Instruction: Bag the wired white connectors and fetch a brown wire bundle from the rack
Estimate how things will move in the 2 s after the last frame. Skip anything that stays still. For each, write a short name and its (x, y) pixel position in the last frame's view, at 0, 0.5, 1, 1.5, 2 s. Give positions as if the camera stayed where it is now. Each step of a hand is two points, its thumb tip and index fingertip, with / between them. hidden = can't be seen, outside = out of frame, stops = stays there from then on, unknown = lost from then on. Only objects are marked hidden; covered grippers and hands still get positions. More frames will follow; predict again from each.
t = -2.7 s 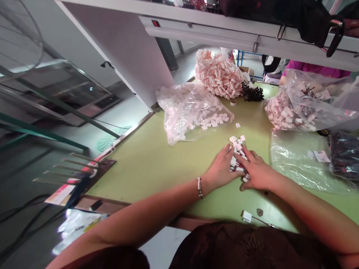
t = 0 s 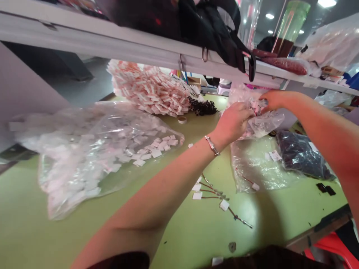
small bunch of wired white connectors: (202, 190) (202, 190) (198, 213) (189, 233) (161, 208)
white connector with brown wire: (255, 186) (255, 186) (249, 184) (231, 218) (221, 259)
white connector with brown wire: (225, 206) (225, 206) (225, 206) (206, 195) (179, 186)
left hand: (250, 116)/(254, 118) (188, 133)/(192, 132) (216, 204)/(215, 182) (195, 197)/(202, 195) (169, 172)/(168, 166)
right hand: (261, 114)/(260, 101) (255, 182)/(255, 181) (248, 185)/(249, 187) (239, 220)/(242, 223) (235, 253)/(238, 256)

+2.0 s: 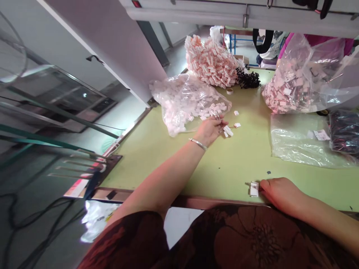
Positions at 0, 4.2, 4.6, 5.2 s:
clear plastic bag of wired white connectors: (297, 82) (326, 87) (322, 86) (312, 89)
empty clear plastic bag: (303, 140) (325, 140) (328, 139) (321, 133)
left hand: (223, 122)/(222, 117) (315, 109)/(314, 102) (311, 107)/(312, 98) (252, 122)/(255, 125)

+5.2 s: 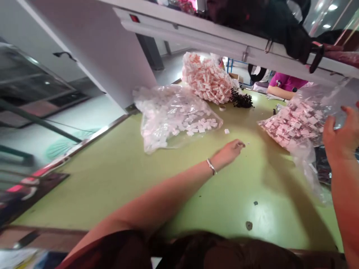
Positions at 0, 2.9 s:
left hand: (243, 147)/(245, 150) (222, 159)/(222, 160)
right hand: (331, 118)/(341, 104) (289, 184)/(290, 171)

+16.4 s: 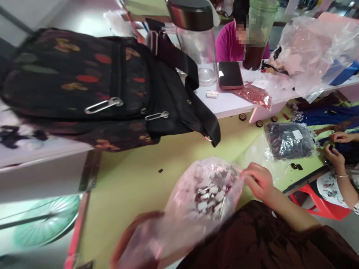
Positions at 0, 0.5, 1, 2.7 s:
clear plastic bag of wired white connectors: (202, 200) (203, 197) (215, 199) (224, 194)
right hand: (250, 176)/(245, 182) (256, 159)/(254, 163) (265, 174)/(258, 160) (215, 187)/(213, 186)

